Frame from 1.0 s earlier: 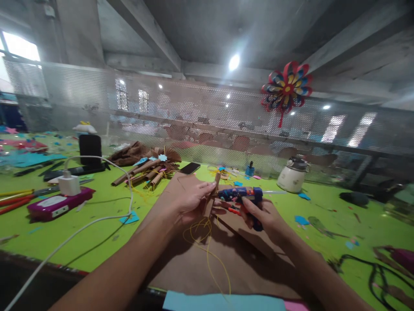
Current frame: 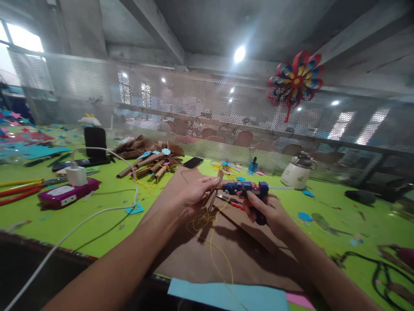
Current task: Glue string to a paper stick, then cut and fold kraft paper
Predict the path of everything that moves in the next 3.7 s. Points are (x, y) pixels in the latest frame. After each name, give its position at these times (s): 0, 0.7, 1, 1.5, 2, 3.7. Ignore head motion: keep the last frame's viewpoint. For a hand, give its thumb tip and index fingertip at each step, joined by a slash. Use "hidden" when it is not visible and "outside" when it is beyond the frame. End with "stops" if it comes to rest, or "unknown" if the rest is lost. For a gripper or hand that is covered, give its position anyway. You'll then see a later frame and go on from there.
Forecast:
blue hot glue gun: (251, 190) (248, 195) (248, 198) (249, 195) (246, 199) (262, 187)
right hand: (248, 194)/(250, 214) (244, 203)/(250, 221) (244, 206)/(247, 222) (246, 202)/(252, 222) (244, 205)/(247, 222) (261, 190)/(253, 200)

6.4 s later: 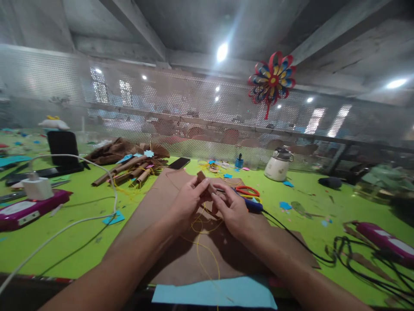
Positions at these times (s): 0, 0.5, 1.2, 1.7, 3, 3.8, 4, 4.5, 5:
folded brown paper stick: (207, 185) (207, 192) (207, 188) (209, 187) (208, 197) (205, 192) (204, 192) (205, 191) (190, 182)
yellow string: (200, 235) (199, 236) (199, 236) (197, 244) (198, 237) (197, 236) (197, 236) (197, 236) (203, 229)
left hand: (211, 180)/(211, 183) (206, 180)/(205, 189) (217, 190)/(214, 191) (218, 191)/(217, 192) (211, 184)/(208, 191) (211, 186)/(209, 189) (210, 186)/(209, 190) (213, 189)/(213, 192) (192, 176)/(198, 180)
right hand: (212, 196)/(211, 186) (212, 201)/(207, 192) (215, 200)/(212, 189) (213, 199)/(213, 189) (210, 204)/(215, 217) (209, 205)/(211, 214) (208, 207)/(210, 216) (209, 204)/(211, 215) (205, 252)/(201, 259)

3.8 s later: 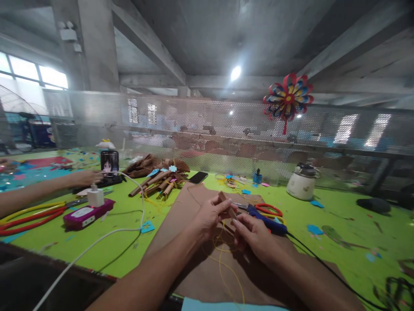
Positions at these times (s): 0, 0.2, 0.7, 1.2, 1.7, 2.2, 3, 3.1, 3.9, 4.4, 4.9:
folded brown paper stick: (227, 206) (227, 206) (227, 205) (212, 195) (209, 195) (221, 201) (212, 195) (210, 196) (202, 198) (202, 204) (201, 204)
yellow string: (221, 250) (221, 250) (221, 249) (227, 244) (228, 258) (217, 257) (218, 237) (218, 238) (219, 241) (211, 238) (209, 242)
left hand: (233, 201)/(231, 203) (232, 201)/(230, 204) (235, 204)/(235, 207) (214, 190)/(220, 194) (215, 187)/(219, 192) (223, 192)/(227, 200) (213, 184)/(219, 188) (207, 182)/(215, 187) (195, 180)/(203, 186) (199, 188)/(200, 192) (196, 189)/(200, 193)
right hand: (232, 220)/(233, 229) (230, 222)/(232, 231) (232, 219)/(233, 230) (231, 266)/(226, 273) (295, 281)/(261, 295) (233, 220)/(237, 231) (212, 235)/(216, 255) (214, 237)/(217, 257) (214, 243)/(217, 262) (211, 262)/(211, 283) (210, 271)/(223, 292)

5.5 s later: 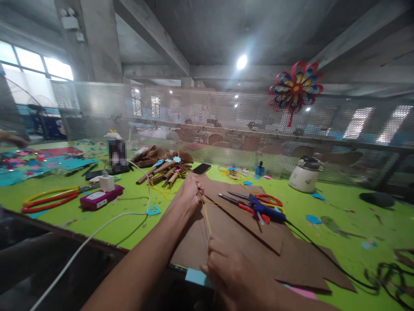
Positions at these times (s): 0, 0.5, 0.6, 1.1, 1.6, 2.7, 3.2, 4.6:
folded brown paper stick: hidden hidden hidden (214, 195) (221, 212) (231, 223) (219, 207) (221, 217)
yellow string: (207, 222) (203, 231) (199, 234) (199, 242) (200, 246) (206, 252) (201, 246) (204, 250)
left hand: (197, 174)/(198, 175) (198, 173)/(199, 176) (203, 173)/(204, 177) (223, 184)/(231, 196) (238, 204)/(242, 218) (254, 216)/(245, 227) (232, 187)/(234, 197) (242, 196)/(240, 209)
right hand: (207, 270)/(213, 287) outside outside (265, 190)/(258, 187) (250, 202)/(252, 211) (316, 167)/(325, 178) (301, 176)/(301, 182) (261, 181)/(254, 184)

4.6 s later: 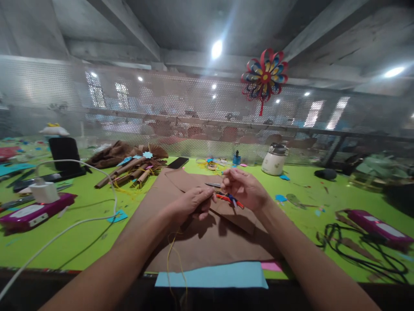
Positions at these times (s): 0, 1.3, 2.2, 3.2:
folded brown paper stick: (194, 215) (194, 230) (190, 213) (172, 199)
yellow string: (173, 255) (171, 269) (172, 254) (159, 243)
left hand: (215, 190)/(214, 203) (222, 203)/(216, 215) (212, 198)/(215, 201) (196, 184)/(200, 189)
right hand: (232, 172)/(226, 176) (263, 163)/(268, 163) unknown

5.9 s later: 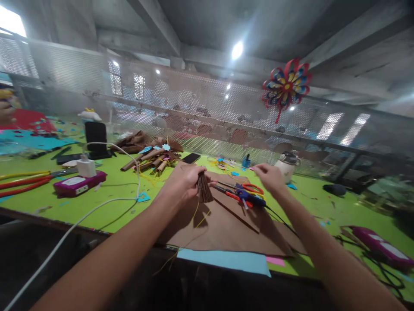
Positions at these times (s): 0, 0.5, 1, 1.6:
yellow string: (200, 219) (202, 217) (214, 223) (221, 214)
right hand: (255, 170)/(253, 173) (203, 190)/(204, 188) (205, 195)/(209, 196) (226, 179)/(226, 175)

